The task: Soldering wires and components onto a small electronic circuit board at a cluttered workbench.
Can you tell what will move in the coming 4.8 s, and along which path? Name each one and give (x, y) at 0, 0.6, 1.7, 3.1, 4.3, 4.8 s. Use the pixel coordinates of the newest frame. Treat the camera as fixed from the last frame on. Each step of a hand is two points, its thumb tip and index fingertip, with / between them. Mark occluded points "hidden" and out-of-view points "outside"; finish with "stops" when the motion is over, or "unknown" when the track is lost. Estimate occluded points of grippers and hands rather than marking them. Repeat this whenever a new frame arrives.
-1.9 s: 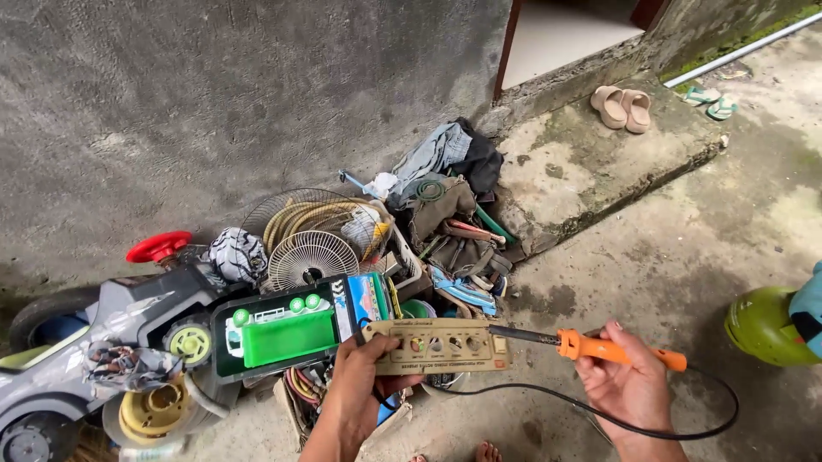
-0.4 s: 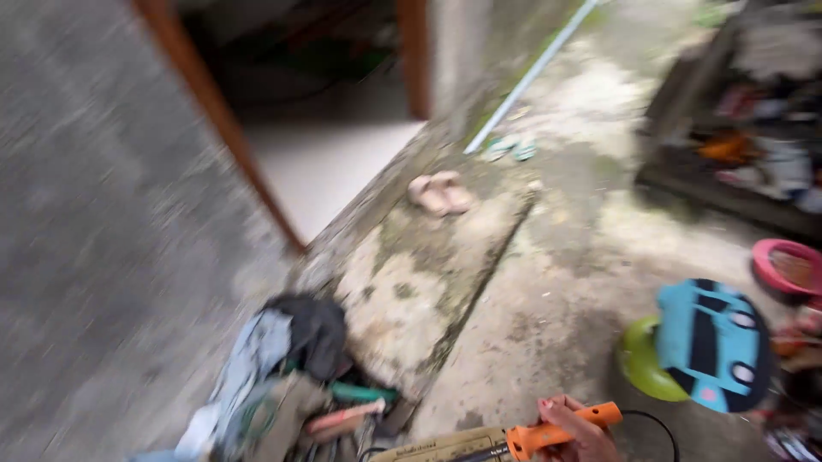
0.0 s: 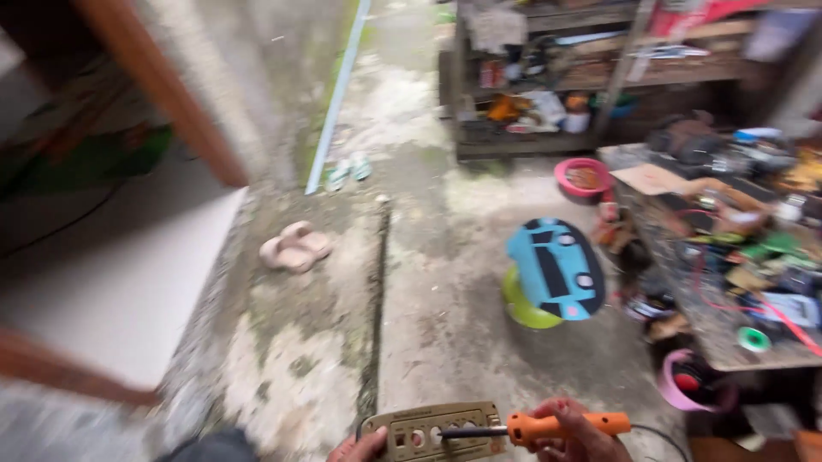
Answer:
beige speaker faceplate with holes: (433, 432) (618, 263) (784, 215) (798, 134) (772, 164) (773, 173)
orange soldering iron with black cord: (537, 429) (703, 302) outside outside (798, 191) (803, 197)
left hand: (385, 432)/(402, 429) (580, 234)/(574, 247) (757, 178)/(748, 197) (795, 113)/(785, 125) (770, 142)/(768, 149) (768, 151)/(771, 158)
right hand: (560, 403)/(539, 415) (736, 287)/(708, 291) outside outside (813, 191)/(803, 194) (815, 196)/(811, 200)

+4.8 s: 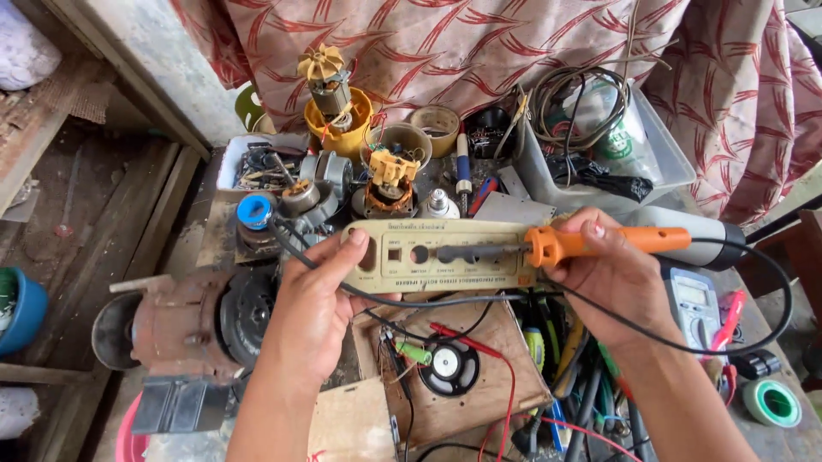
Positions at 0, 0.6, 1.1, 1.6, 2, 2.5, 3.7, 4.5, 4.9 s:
beige speaker faceplate with holes: (441, 255) (453, 366) (448, 385) (470, 371) (454, 356) (444, 345) (449, 316) (444, 307) (446, 305)
orange soldering iron with black cord: (563, 245) (577, 355) (549, 340) (550, 314) (567, 356) (566, 378) outside (510, 392) (502, 379)
left hand: (364, 237)/(384, 237) (370, 367)/(378, 380) (336, 393)/(356, 388) (388, 391)/(380, 388) (384, 370)/(384, 369) (384, 358)/(364, 347) (399, 321)/(368, 299) (411, 291)/(398, 289) (413, 300)/(388, 286)
right hand: (587, 230)/(569, 232) (602, 350)/(572, 330) (570, 345)/(544, 304) (561, 313)/(562, 300) (562, 354)/(557, 330) (607, 385)/(581, 364) outside/(524, 461) (501, 402)/(498, 392) (494, 397)/(488, 384)

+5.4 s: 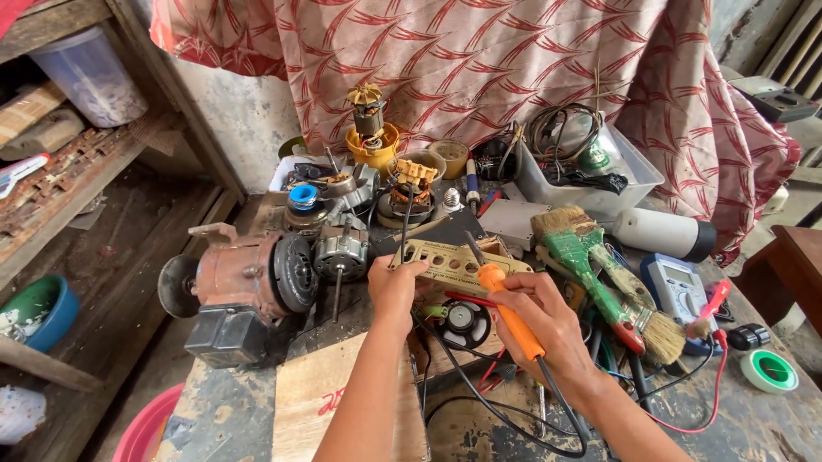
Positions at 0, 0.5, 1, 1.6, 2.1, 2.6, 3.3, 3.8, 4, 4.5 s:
beige speaker faceplate with holes: (461, 267) (465, 267) (461, 266) (457, 265) (462, 265) (456, 266) (450, 253) (455, 258) (453, 259) (458, 252)
orange soldering iron with black cord: (503, 296) (503, 296) (504, 290) (498, 289) (503, 294) (499, 292) (504, 286) (517, 271) (509, 260) (529, 263)
left hand: (425, 263)/(407, 257) (427, 262)/(404, 255) (426, 259)/(397, 255) (429, 256)/(400, 254) (425, 260)/(413, 255) (423, 260)/(387, 256) (416, 253)/(397, 247) (424, 258)/(406, 255) (420, 265)/(404, 254) (422, 256)/(413, 251)
right hand: (494, 318)/(488, 298) (502, 298)/(491, 311) (510, 301)/(498, 295) (498, 298)/(494, 288) (498, 289)/(505, 295) (496, 291)/(488, 302) (503, 293)/(496, 287) (512, 282)/(521, 266) (511, 257)/(518, 254) (540, 260)/(547, 260)

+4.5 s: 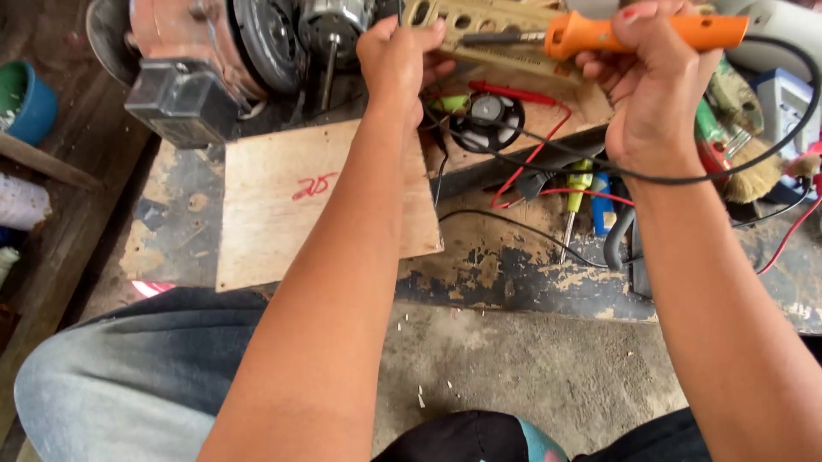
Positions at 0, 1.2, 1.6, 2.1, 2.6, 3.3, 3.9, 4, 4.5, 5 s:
beige speaker faceplate with holes: (495, 28) (494, 39) (493, 41) (495, 42) (490, 45) (477, 47) (486, 41) (487, 40) (489, 40) (494, 33)
orange soldering iron with black cord: (601, 36) (626, 50) (625, 56) (617, 71) (628, 85) (629, 85) (630, 83) (626, 83) (636, 78) (596, 107)
left hand: (442, 27)/(430, 23) (438, 29)/(414, 11) (440, 34)/(421, 12) (438, 34)/(420, 13) (438, 40)/(415, 18) (426, 30)/(401, 17) (429, 26)/(406, 15) (429, 27)/(406, 13) (429, 26)/(406, 13) (438, 29)/(418, 11)
right hand: (621, 30)/(633, 30) (653, 41)/(671, 51) (649, 47)/(662, 58) (640, 61)/(657, 68) (648, 84)/(663, 86) (646, 71)/(654, 77) (652, 70)/(669, 74) (648, 68)/(666, 70) (658, 65)/(677, 67) (587, 109)/(604, 104)

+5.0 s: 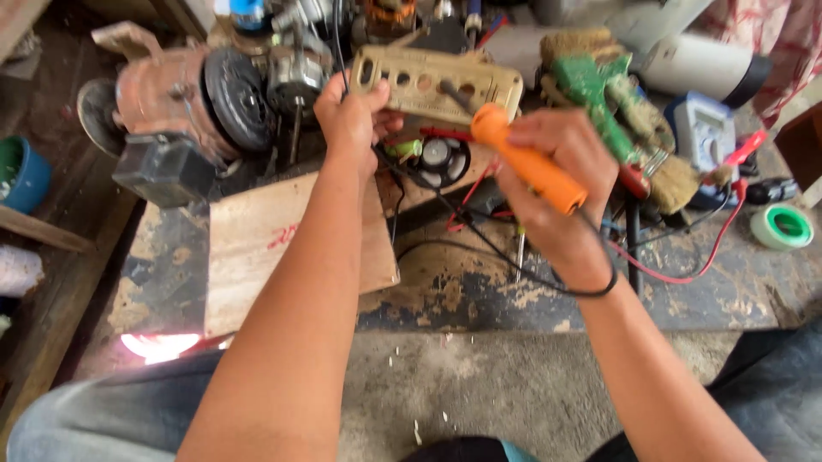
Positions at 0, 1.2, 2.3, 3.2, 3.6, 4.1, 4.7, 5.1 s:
orange soldering iron with black cord: (509, 145) (536, 123) (549, 140) (518, 161) (506, 161) stops
right hand: (503, 146)/(513, 142) (560, 130)/(556, 117) (567, 141)/(570, 137) (520, 169)/(528, 162) (508, 176)/(513, 168) (511, 172)/(517, 163) (513, 173)/(520, 166) (506, 181)/(513, 170)

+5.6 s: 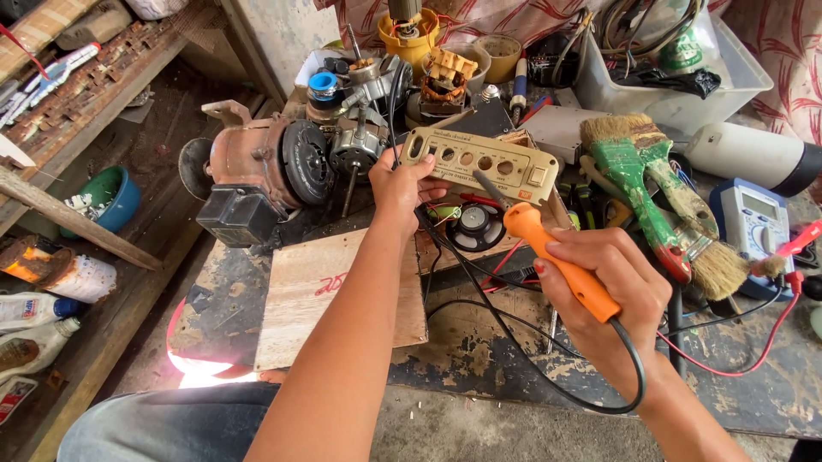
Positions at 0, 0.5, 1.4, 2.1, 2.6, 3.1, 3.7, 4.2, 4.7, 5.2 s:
orange soldering iron with black cord: (541, 241) (542, 237) (536, 244) (557, 236) (576, 244) (573, 239) (569, 241) (565, 252) (574, 237) (542, 232)
right hand: (543, 259)/(549, 250) (546, 259)/(551, 249) (539, 263)/(542, 253) (558, 249)/(566, 245) (586, 249)/(590, 247) (578, 249)/(582, 250) (575, 249)/(576, 253) (577, 261)/(575, 263) (581, 246)/(582, 247) (542, 244)/(548, 241)

